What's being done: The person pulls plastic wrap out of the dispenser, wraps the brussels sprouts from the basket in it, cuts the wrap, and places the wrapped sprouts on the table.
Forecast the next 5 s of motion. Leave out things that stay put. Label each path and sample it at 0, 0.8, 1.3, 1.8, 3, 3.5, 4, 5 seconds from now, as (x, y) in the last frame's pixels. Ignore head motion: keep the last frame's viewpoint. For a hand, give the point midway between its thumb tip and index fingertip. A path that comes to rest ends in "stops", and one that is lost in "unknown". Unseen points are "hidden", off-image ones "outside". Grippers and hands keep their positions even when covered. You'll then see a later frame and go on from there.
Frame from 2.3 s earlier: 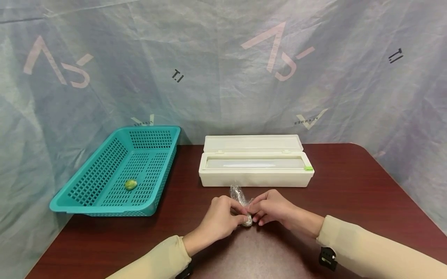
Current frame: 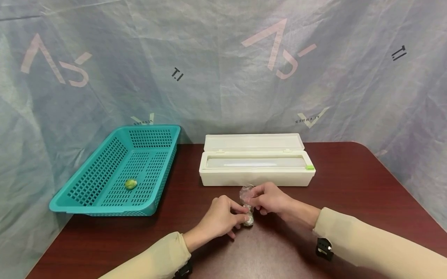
right hand: (245, 203) (248, 212) (256, 226) (254, 229) (252, 217) (248, 216) (251, 217) (243, 215)

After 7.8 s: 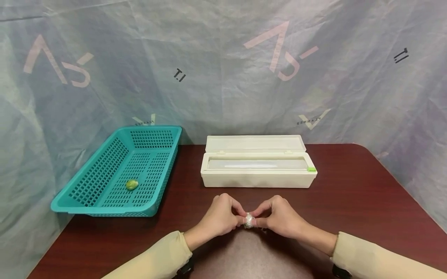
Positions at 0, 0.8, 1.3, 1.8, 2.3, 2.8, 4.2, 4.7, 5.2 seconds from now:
brussels sprout in plastic wrap: (249, 222) (250, 221) (252, 218) (256, 220) (256, 223) (255, 223) (255, 222) (260, 220) (279, 215)
left hand: (248, 221) (246, 219) (250, 220) (254, 220) (255, 225) (254, 226) (252, 225) (254, 218) (270, 213)
right hand: (249, 222) (254, 218) (257, 218) (260, 223) (256, 226) (255, 226) (254, 225) (260, 220) (280, 215)

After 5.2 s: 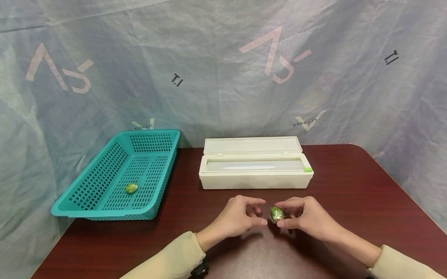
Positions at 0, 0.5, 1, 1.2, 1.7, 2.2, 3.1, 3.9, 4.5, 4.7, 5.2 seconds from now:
brussels sprout in plastic wrap: (277, 215) (299, 212) (319, 210) (326, 210) (332, 209) stops
left hand: (268, 213) (287, 215) (301, 215) (302, 214) (306, 214) (307, 215) (308, 216) (305, 217) (294, 217) (289, 218) (267, 221)
right hand: (277, 215) (299, 211) (320, 210) (327, 210) (334, 209) (332, 209) (333, 208) (336, 207) (338, 209) (327, 213) (287, 239)

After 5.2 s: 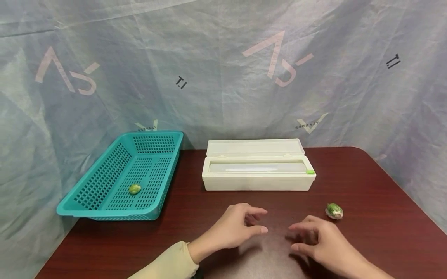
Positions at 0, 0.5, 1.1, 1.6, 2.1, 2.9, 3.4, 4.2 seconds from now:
left hand: (269, 223) (256, 229) (216, 171) (215, 169) (215, 167) (213, 159) (213, 157) (213, 154)
right hand: (289, 241) (275, 254) (300, 192) (305, 174) (302, 175) (300, 158) (297, 162) (302, 159)

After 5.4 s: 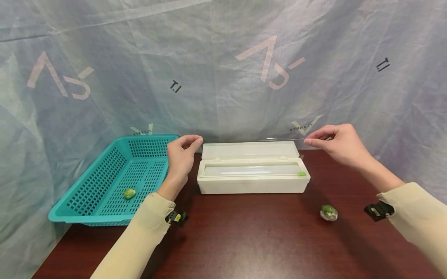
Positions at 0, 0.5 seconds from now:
left hand: (201, 139) (196, 128)
right hand: (307, 141) (314, 129)

